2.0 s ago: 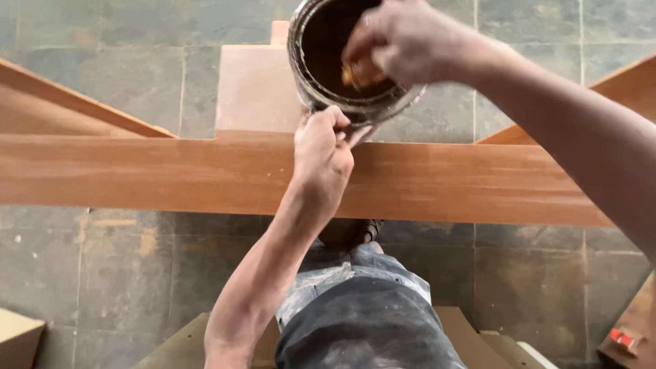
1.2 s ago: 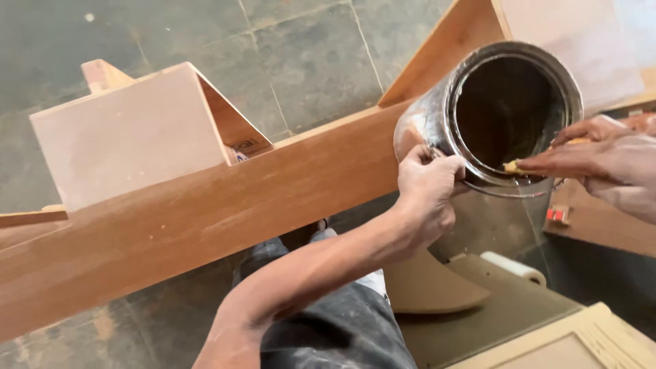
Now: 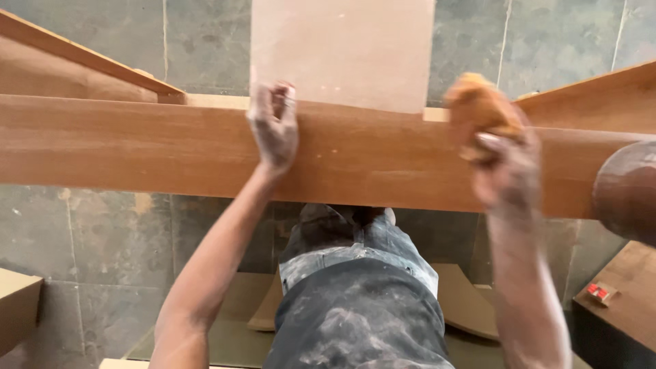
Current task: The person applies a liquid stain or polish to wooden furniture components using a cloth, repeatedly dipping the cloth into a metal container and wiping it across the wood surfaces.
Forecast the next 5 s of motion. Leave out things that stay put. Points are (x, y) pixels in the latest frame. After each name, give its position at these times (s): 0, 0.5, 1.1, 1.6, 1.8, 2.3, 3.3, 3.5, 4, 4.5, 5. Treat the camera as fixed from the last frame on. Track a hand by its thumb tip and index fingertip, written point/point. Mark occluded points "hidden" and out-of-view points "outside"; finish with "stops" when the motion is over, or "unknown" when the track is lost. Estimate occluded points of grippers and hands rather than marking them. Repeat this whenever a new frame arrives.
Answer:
orange polishing cloth: (484, 115) (254, 109) (280, 108) (340, 97) (357, 91) (345, 101) (312, 79) (209, 59) (331, 55) (356, 41) (234, 112)
left hand: (291, 87)/(291, 87) (189, 66)/(191, 63) (134, 77)/(130, 67) (182, 86)/(175, 70) (192, 91)/(186, 70) (189, 100)/(194, 83) (162, 94)/(159, 73) (165, 99)/(161, 74) (161, 100)/(154, 76) (168, 100)/(163, 80) (175, 92)/(168, 71)
right hand: (482, 136)/(492, 92) (253, 136)/(241, 102) (273, 127)/(265, 80) (333, 116)/(323, 74) (342, 110)/(347, 70) (335, 119)/(336, 72) (297, 92)/(294, 46) (214, 94)/(195, 53) (305, 72)/(308, 32) (352, 70)/(335, 19) (254, 131)/(218, 122)

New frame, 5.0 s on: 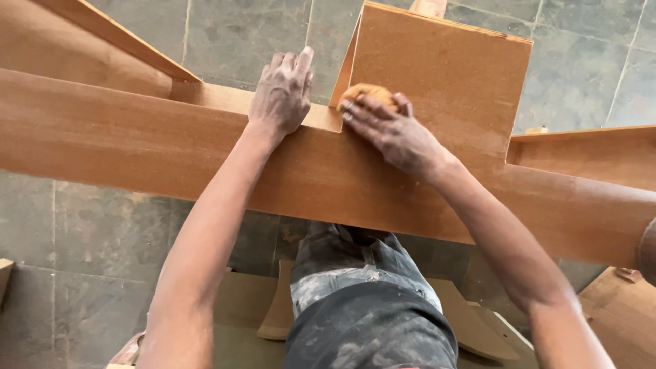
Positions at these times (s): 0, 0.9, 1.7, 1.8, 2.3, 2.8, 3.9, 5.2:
orange polishing cloth: (369, 103) (378, 59) (484, 143) (452, 137) (493, 157) (418, 103) (383, 52) hidden
left hand: (311, 73)/(307, 50) (310, 79)/(306, 52) (309, 81)/(306, 55) (308, 79)/(305, 54) (308, 80)/(306, 60) (308, 77)/(305, 55) (308, 79)/(309, 54) (339, 101)/(352, 80)
right hand: (386, 124)/(348, 111) (386, 84)/(364, 37) (459, 157)/(481, 119) (422, 149)/(439, 111) (464, 174)/(481, 138) (402, 130)/(405, 90) (394, 84)/(375, 40) unknown

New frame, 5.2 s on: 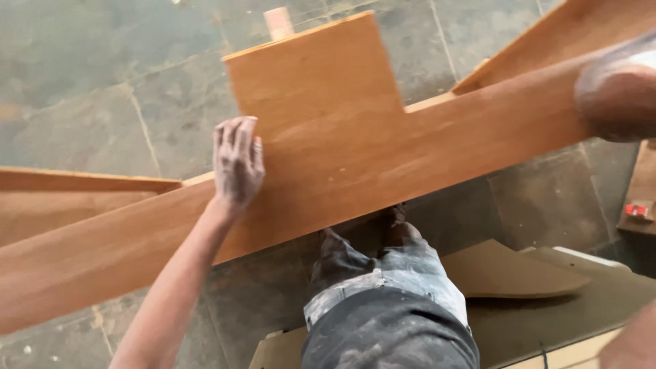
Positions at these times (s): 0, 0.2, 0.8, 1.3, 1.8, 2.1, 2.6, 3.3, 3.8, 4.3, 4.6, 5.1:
stained metal can: (621, 90) (621, 90) outside outside outside outside outside stops
orange polishing cloth: hidden hidden (627, 60) outside outside outside outside outside outside (653, 26) outside outside
left hand: (261, 138)/(259, 116) (392, 135)/(404, 107) (618, 128)/(607, 120) (607, 122)/(607, 115) (595, 137)/(596, 132) (595, 132)/(596, 124) (601, 122)/(582, 122) outside outside (624, 21)/(604, 14) (606, 21)/(593, 13) (598, 28)/(579, 18)

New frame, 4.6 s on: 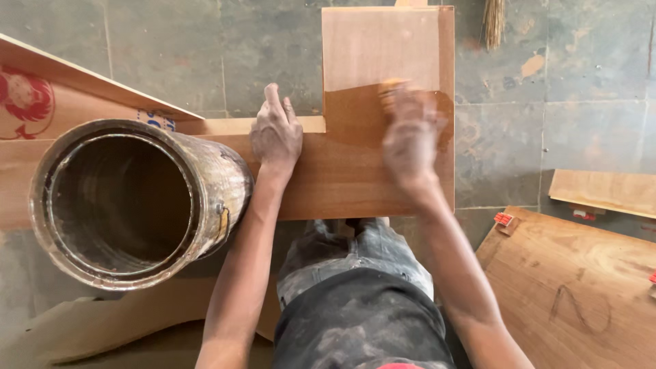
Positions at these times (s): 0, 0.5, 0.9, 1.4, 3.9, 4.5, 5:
stained metal can: (138, 203) (138, 203) (138, 203) (138, 203) (138, 203) (187, 169) (213, 136)
orange polishing cloth: (402, 97) (337, 80) (430, 66) (445, 39) (463, 98) (206, 177) (250, 122)
left hand: (285, 99)/(274, 86) (290, 103)/(273, 87) (293, 101)/(277, 87) (294, 103)/(276, 86) outside (166, 236)/(134, 200) (204, 198)/(178, 178)
right hand: (401, 125)/(401, 85) (339, 107)/(323, 70) (407, 82)/(411, 40) (436, 66)/(431, 20) (483, 115)/(487, 92) (259, 187)/(189, 140) (268, 146)/(258, 137)

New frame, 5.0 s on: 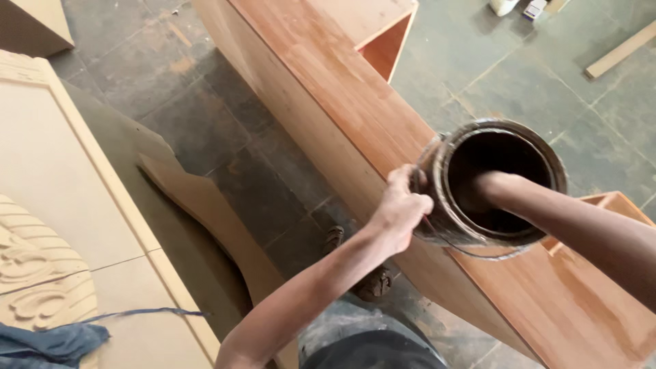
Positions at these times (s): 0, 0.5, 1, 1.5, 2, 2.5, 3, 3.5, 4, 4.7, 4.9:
stained metal can: (490, 189) (497, 194) (491, 201) (490, 203) (487, 202) (480, 203) (463, 203) (459, 201) (468, 203) stops
orange polishing cloth: (469, 195) (488, 182) (521, 194) (522, 200) (506, 197) (512, 188) (532, 188) (497, 193) (505, 195) (513, 204) (510, 208)
left hand: (429, 208)/(426, 181) (427, 214)/(427, 191) (419, 224)/(426, 188) (417, 222)/(425, 197) (416, 222)/(422, 194) (409, 226)/(414, 195) (400, 227)/(404, 194) (394, 221)/(395, 193) (401, 224)/(405, 194) stops
right hand: (467, 219)/(456, 205) (472, 196)/(482, 180) (531, 179)/(511, 161) (520, 207)/(522, 178) (531, 180)/(514, 172) (556, 201)/(527, 194) (564, 213)/(531, 189) (539, 205)/(528, 172) (549, 201)/(526, 178) (568, 214)/(525, 186) (554, 217)/(522, 189)

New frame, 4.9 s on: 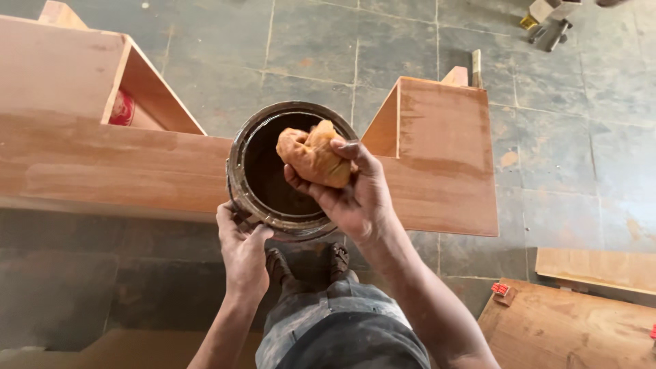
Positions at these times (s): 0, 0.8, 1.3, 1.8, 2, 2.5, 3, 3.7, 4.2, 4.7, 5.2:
stained metal can: (293, 171) (302, 164) (309, 161) (317, 159) (317, 160) (315, 160) stops
orange polishing cloth: (314, 154) (322, 145) (321, 164) (361, 185) (367, 176) (339, 161) (367, 170) (341, 165) (320, 162) (342, 183) (358, 155)
left hand: (271, 228)/(248, 201) (273, 223)/(252, 193) (278, 219)/(262, 195) (283, 212)/(258, 191) (284, 215)/(258, 191) (281, 216)/(259, 193) (282, 217)/(256, 193) (283, 215)/(261, 192) (283, 216)/(260, 193) (282, 216)/(259, 191) (284, 216)/(263, 197)
right hand: (339, 138)/(312, 129) (332, 139)/(305, 130) (326, 178)/(312, 165) (395, 173)/(346, 181) (400, 167)/(348, 170) (340, 160)/(328, 147) (412, 172)/(363, 171) (318, 168)/(324, 162) (300, 167)/(310, 158) (359, 189)/(319, 174) (377, 162)/(331, 147)

